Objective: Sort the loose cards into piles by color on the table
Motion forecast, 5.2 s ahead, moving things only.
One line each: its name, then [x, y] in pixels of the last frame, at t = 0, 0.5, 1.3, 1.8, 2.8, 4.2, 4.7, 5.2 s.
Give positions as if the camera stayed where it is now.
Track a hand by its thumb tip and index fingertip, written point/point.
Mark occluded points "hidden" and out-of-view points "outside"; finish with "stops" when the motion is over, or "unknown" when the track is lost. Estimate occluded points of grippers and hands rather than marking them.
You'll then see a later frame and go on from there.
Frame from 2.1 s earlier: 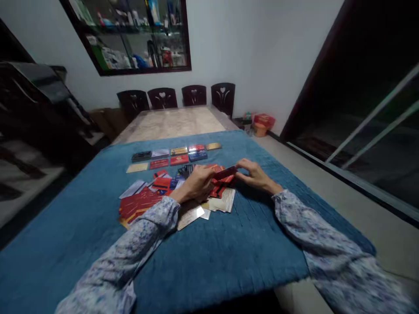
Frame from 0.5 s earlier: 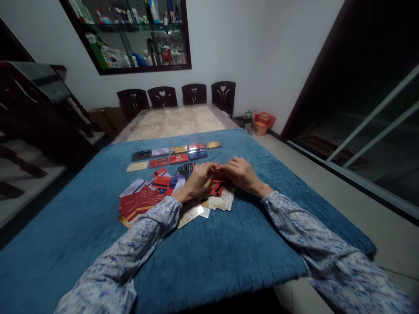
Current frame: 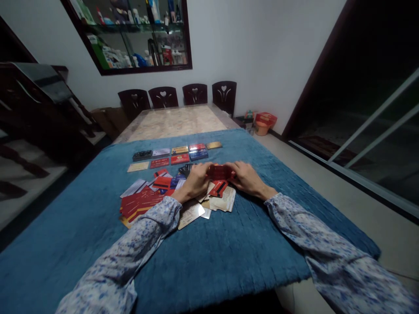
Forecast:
red plastic card: [220, 172] [220, 171] [218, 172] [215, 172] [187, 174] [153, 163] stops
left hand: [207, 176]/[216, 168] [207, 178]/[215, 165] [209, 179]/[212, 168] [209, 181]/[209, 173] [184, 183]/[184, 176] [152, 171]/[154, 166] stops
right hand: [227, 178]/[223, 166] [227, 178]/[222, 164] [228, 179]/[224, 168] [227, 180]/[222, 169] [202, 180]/[200, 173] [170, 167]/[170, 163] stops

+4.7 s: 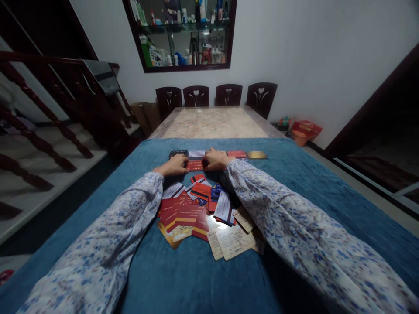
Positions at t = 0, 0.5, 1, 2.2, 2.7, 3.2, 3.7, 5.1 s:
beige printed card: [244, 219] [244, 219] [244, 219] [244, 219] [244, 219] [244, 219] [247, 213] [248, 210]
left hand: [187, 171]/[188, 167] [187, 171]/[189, 168] [187, 171]/[191, 166] [193, 170]/[196, 166] [210, 179]/[216, 175] [225, 193]/[233, 189] [237, 209]/[241, 202] [244, 218]/[235, 218]
right hand: [205, 170]/[205, 166] [205, 169]/[204, 166] [205, 169]/[204, 167] [223, 166]/[221, 163] [237, 175]/[232, 171] [247, 187]/[242, 185] [252, 201]/[244, 195] [254, 212]/[246, 207]

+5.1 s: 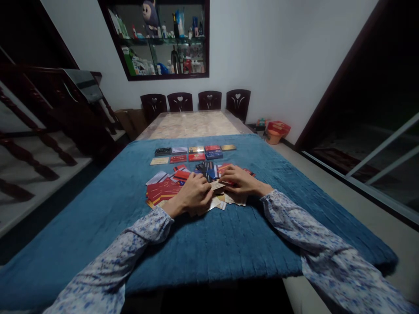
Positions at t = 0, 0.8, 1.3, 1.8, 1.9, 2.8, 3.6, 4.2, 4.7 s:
beige printed card: [217, 186] [213, 179] [214, 176] [217, 171] [217, 170] [208, 178] [206, 175] [203, 175] [199, 177]
left hand: [214, 191]/[209, 194] [202, 181]/[208, 181] [199, 180]/[205, 178] [202, 178]/[206, 178] [202, 177]/[206, 177] [196, 179]/[200, 178] [194, 183]/[198, 173] [194, 182]/[199, 169] [190, 184]/[195, 173]
right hand: [222, 188]/[217, 186] [224, 180]/[219, 179] [224, 180]/[221, 180] [221, 168]/[217, 168] [219, 168]/[216, 167] [216, 176]/[211, 175] [215, 180]/[209, 170] [214, 182]/[208, 169] [210, 184]/[204, 172]

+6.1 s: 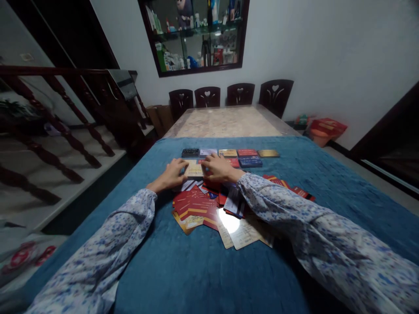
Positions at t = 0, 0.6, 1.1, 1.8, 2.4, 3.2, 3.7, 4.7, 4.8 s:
beige printed card: [194, 170] [186, 162] stops
left hand: [186, 177]/[191, 167] [179, 169]/[184, 161] [179, 168]/[184, 161] [180, 169]/[183, 165] [179, 168]/[183, 164] [181, 174]/[181, 176] [188, 177]/[189, 180] [230, 185]/[240, 184] [235, 184]/[245, 183]
right hand: [205, 177]/[203, 169] [197, 168]/[196, 164] [196, 166]/[195, 164] [196, 166]/[195, 165] [195, 165]/[195, 164] [198, 169]/[195, 165] [207, 175]/[203, 168] [258, 181]/[252, 177] [261, 182]/[256, 178]

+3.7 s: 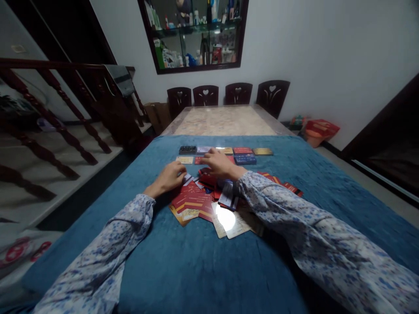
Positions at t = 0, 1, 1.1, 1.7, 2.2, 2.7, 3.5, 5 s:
red plastic card: hidden hidden hidden [294, 190] [294, 190] [307, 196] [314, 192] [306, 182]
left hand: [184, 173]/[186, 176] [225, 181]/[234, 180] [230, 180]/[240, 179] [256, 183]/[260, 181] [271, 193]/[277, 192] [285, 202]/[274, 196] [279, 192]/[275, 192] [264, 181]/[270, 174]
right hand: [203, 171]/[199, 165] [251, 178]/[246, 174] [254, 179]/[250, 174] [274, 179]/[266, 174] [293, 187]/[278, 179] [296, 193]/[276, 185] [293, 188]/[281, 186] [287, 182]/[282, 172]

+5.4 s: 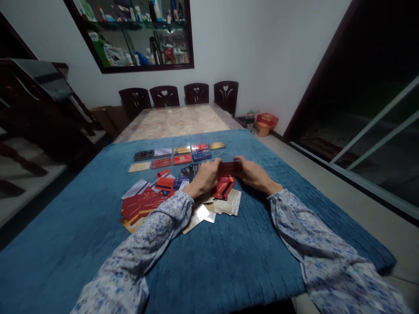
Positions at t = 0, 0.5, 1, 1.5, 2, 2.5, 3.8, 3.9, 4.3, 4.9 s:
red plastic card: [228, 168] [226, 167] [216, 166] [195, 163] [168, 162] [155, 162] [156, 163] stops
left hand: [214, 175]/[220, 166] [214, 174]/[219, 165] [212, 171]/[214, 161] [191, 170]/[195, 160] [166, 171]/[170, 161] [155, 170]/[158, 162] [155, 172]/[159, 165] [156, 172]/[159, 166] [155, 171]/[159, 167] [156, 170]/[159, 170]
right hand: [236, 173]/[231, 160] [235, 172]/[230, 162] [229, 171]/[224, 158] [211, 168]/[206, 157] [185, 169]/[181, 158] [173, 167]/[172, 161] stops

